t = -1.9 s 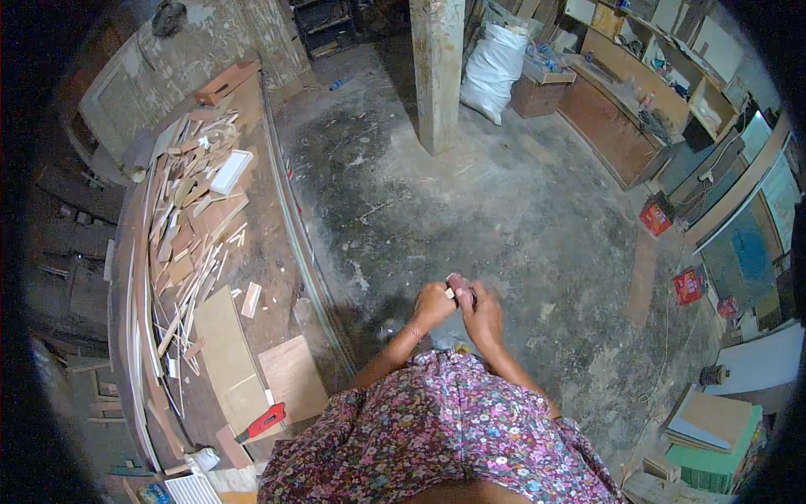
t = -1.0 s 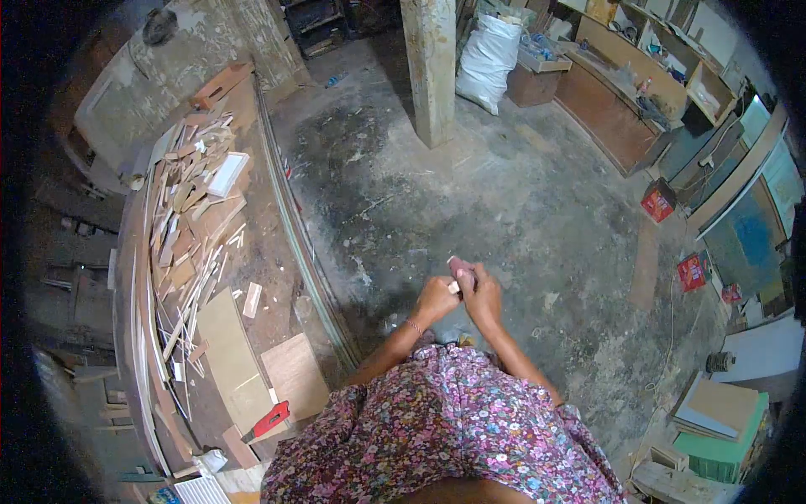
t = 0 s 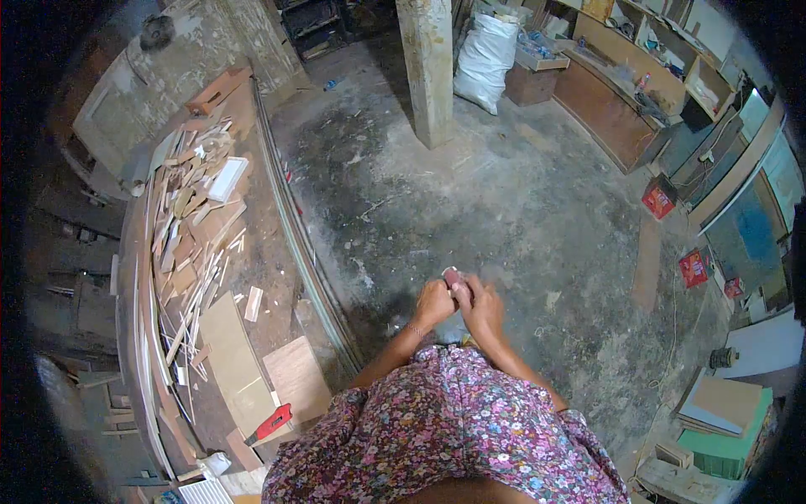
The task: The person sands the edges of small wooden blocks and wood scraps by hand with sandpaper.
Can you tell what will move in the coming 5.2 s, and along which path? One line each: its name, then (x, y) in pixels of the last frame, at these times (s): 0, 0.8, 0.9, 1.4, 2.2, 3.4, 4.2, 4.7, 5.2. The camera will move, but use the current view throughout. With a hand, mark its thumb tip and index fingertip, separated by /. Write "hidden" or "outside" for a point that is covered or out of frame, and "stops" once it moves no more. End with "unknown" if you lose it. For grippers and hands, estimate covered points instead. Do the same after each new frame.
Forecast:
reddish sandpaper-wrapped sanding block: (456, 282) (463, 277) (458, 283) (462, 278) (455, 283) (463, 271) (480, 261) (476, 265) (463, 266)
small pale wooden block: (448, 289) (460, 297) (459, 297) (457, 296) hidden (452, 285) (459, 284) (454, 272) (455, 276)
left hand: (461, 291)/(454, 292) (465, 294)/(457, 296) (458, 293)/(450, 296) (463, 292)/(452, 296) (460, 292)/(449, 295) (463, 285)/(456, 282) (469, 288)/(461, 278) (463, 280)/(449, 269) (472, 288)/(460, 282)
right hand: (459, 283)/(467, 278) (464, 283)/(472, 277) (460, 287)/(467, 280) (463, 281)/(468, 275) (457, 286)/(464, 278) (465, 274)/(468, 267) (464, 273)/(476, 263) (481, 274)/(486, 254) (465, 272)/(467, 254)

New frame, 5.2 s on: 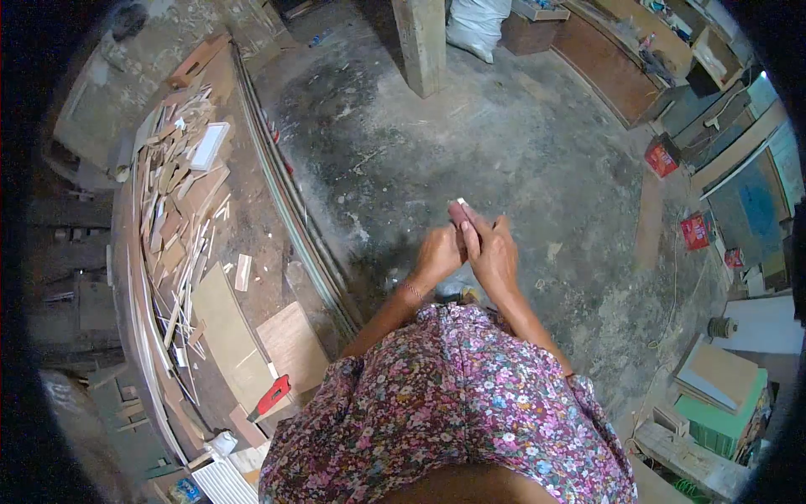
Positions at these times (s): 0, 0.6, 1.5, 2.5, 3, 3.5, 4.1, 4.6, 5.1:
small pale wooden block: (455, 228) (446, 226) (442, 223) (439, 222) (449, 227) (448, 231) (459, 235) (451, 235) (462, 239)
left hand: (474, 241)/(460, 235) (456, 227)/(446, 231) (454, 227)/(440, 223) (455, 227)/(441, 222) (460, 225)/(448, 225) (457, 231)/(449, 228) (465, 240)/(459, 232) (458, 243)/(455, 233) (469, 250)/(467, 240)
right hand: (467, 224)/(468, 205) (467, 232)/(469, 216) (467, 230)/(469, 213) (464, 230)/(466, 212) (470, 224)/(473, 206) (468, 231)/(470, 217) (474, 225)/(473, 214) (473, 237)/(475, 224) (477, 221)/(478, 207)

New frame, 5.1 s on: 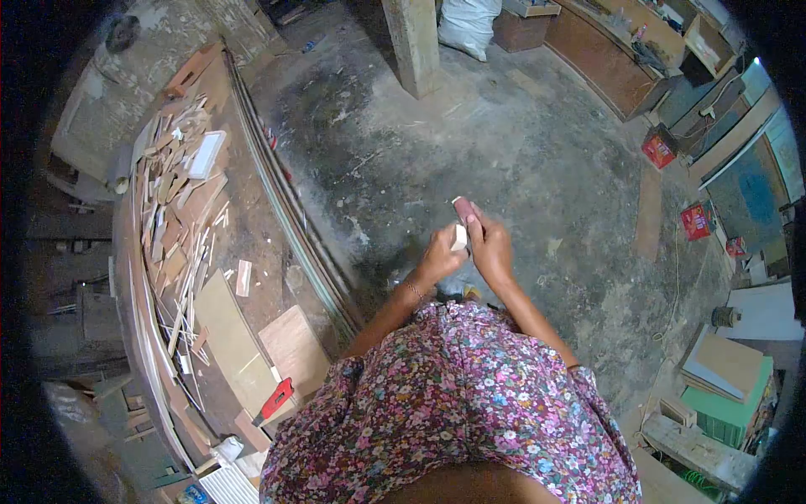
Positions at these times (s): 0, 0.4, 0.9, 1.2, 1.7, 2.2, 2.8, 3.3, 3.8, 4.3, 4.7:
reddish sandpaper-wrapped sanding block: (465, 212) (464, 215) (461, 226) (461, 226) (466, 217) (465, 231) (462, 227) (462, 223) (452, 231) (460, 221) (462, 219)
left hand: (465, 247)/(463, 238) (463, 247)/(464, 238) (457, 246)/(456, 240) (456, 245)/(454, 238) (457, 244)/(454, 236) (451, 239)/(448, 231) (454, 241)/(453, 236) (460, 250)/(457, 248) (453, 242)/(453, 241) (460, 251)/(459, 249) (456, 250)/(460, 243)
right hand: (471, 218)/(473, 204) (471, 222)/(471, 208) (469, 231)/(471, 215) (467, 231)/(471, 215) (471, 222)/(472, 208) (471, 238)/(472, 220) (468, 241)/(470, 220) (468, 234)/(468, 217) (460, 244)/(459, 224) (465, 231)/(465, 212) (468, 232)/(467, 214)

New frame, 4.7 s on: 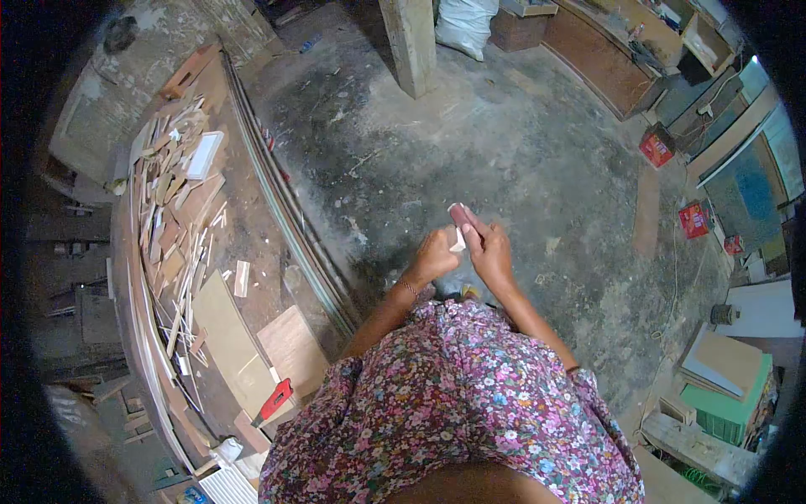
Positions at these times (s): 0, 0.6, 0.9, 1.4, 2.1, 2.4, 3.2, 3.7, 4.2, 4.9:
reddish sandpaper-wrapped sanding block: (461, 218) (462, 217) (462, 217) (486, 207) (473, 221) (470, 218) (472, 222) (472, 205) stops
small pale wooden block: (456, 239) (452, 234) (453, 236) (462, 228) (451, 221) (451, 221) (452, 225) (465, 233) (461, 228) (459, 225)
left hand: (455, 249)/(459, 242) (458, 245)/(460, 235) (461, 249)/(465, 237) (472, 244)/(466, 218) (459, 232)/(453, 219) (453, 230)/(450, 214) (450, 234)/(448, 218) (453, 237)/(455, 224) (456, 231)/(455, 220) (456, 232)/(453, 217)
right hand: (466, 230)/(465, 213) (467, 231)/(468, 212) (467, 229)/(468, 210) (491, 213)/(487, 203) (481, 226)/(482, 209) (476, 227)/(478, 210) (477, 230)/(480, 212) (477, 215)/(480, 198) stops

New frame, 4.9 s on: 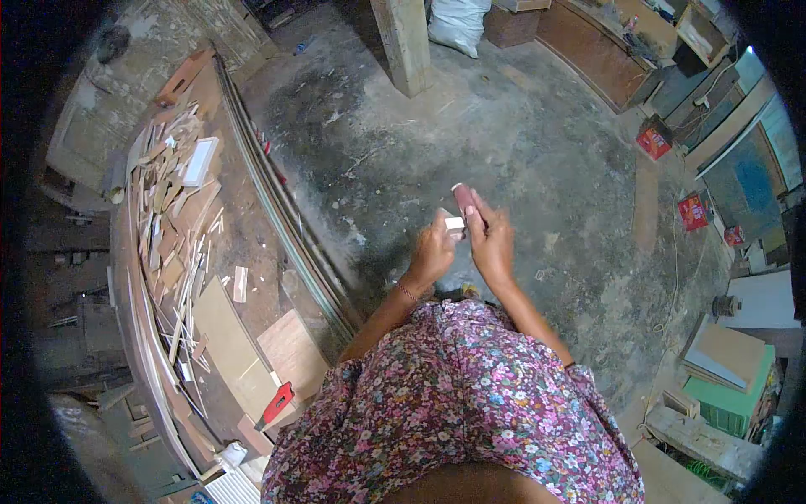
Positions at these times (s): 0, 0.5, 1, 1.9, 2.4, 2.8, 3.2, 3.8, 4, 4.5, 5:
reddish sandpaper-wrapped sanding block: (465, 200) (461, 221) (472, 205) (458, 217) (468, 198) (461, 205) (454, 217) (457, 216) (461, 209) (461, 222) (452, 172)
small pale wooden block: (453, 226) (438, 219) (457, 233) (444, 226) (460, 227) (451, 225) (438, 228) (440, 228) (452, 233) (447, 235) (434, 198)
left hand: (451, 232)/(448, 218) (442, 228)/(435, 211) (460, 239)/(455, 214) (453, 235)/(443, 214) (467, 245)/(461, 222) (458, 237)/(450, 218) (452, 233)/(441, 221) (452, 234)/(441, 221) (459, 244)/(452, 228) (456, 248)/(448, 226) (432, 206)/(424, 179)
right hand: (470, 212)/(472, 194) (467, 231)/(469, 211) (479, 213)/(478, 198) (465, 228)/(466, 209) (472, 208)/(474, 190) (466, 214)/(468, 196) (460, 227)/(463, 209) (465, 222)/(467, 205) (467, 214)/(466, 202) (470, 227)/(471, 211) (436, 188)/(449, 169)

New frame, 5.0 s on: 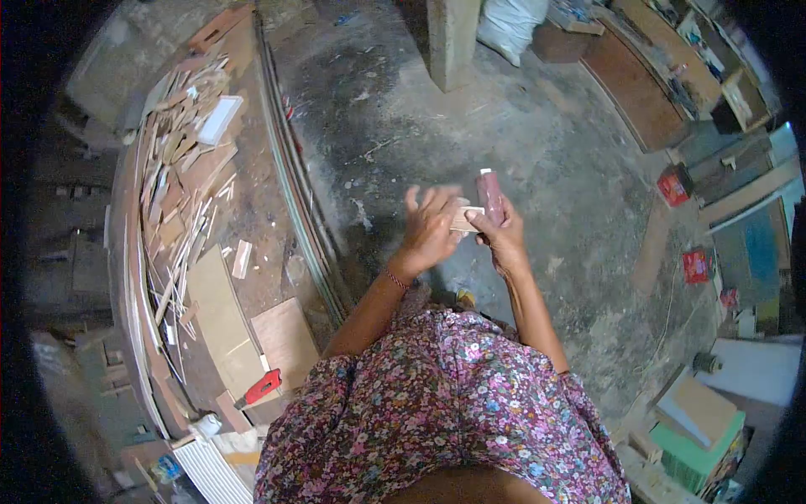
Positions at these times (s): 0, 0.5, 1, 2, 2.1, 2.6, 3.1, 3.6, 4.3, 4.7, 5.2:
reddish sandpaper-wrapped sanding block: (490, 197) (399, 202) (434, 203) (490, 205) (475, 220) (451, 250) (448, 255) (463, 243) (454, 245) (465, 237) (448, 255)
small pale wooden block: (467, 219) (406, 189) (432, 221) (468, 237) (460, 238) (458, 233) (464, 236) (460, 251) (464, 232) (458, 252) (466, 239)
left hand: (463, 227)/(462, 199) (399, 195)/(410, 194) (425, 210)/(436, 215) (456, 230)/(464, 244) (451, 226)/(459, 239) (445, 230)/(454, 237) (447, 230)/(456, 239) (451, 239)/(457, 248) stops
right hand: (472, 211)/(486, 191) (408, 217)/(407, 185) (438, 213)/(439, 191) (491, 218)/(499, 198) (477, 235)/(483, 213) (455, 260)/(460, 238) (454, 263)/(457, 241) (465, 256)/(470, 234) (453, 258)/(460, 236) (463, 247)/(471, 226) (455, 263)/(460, 240)

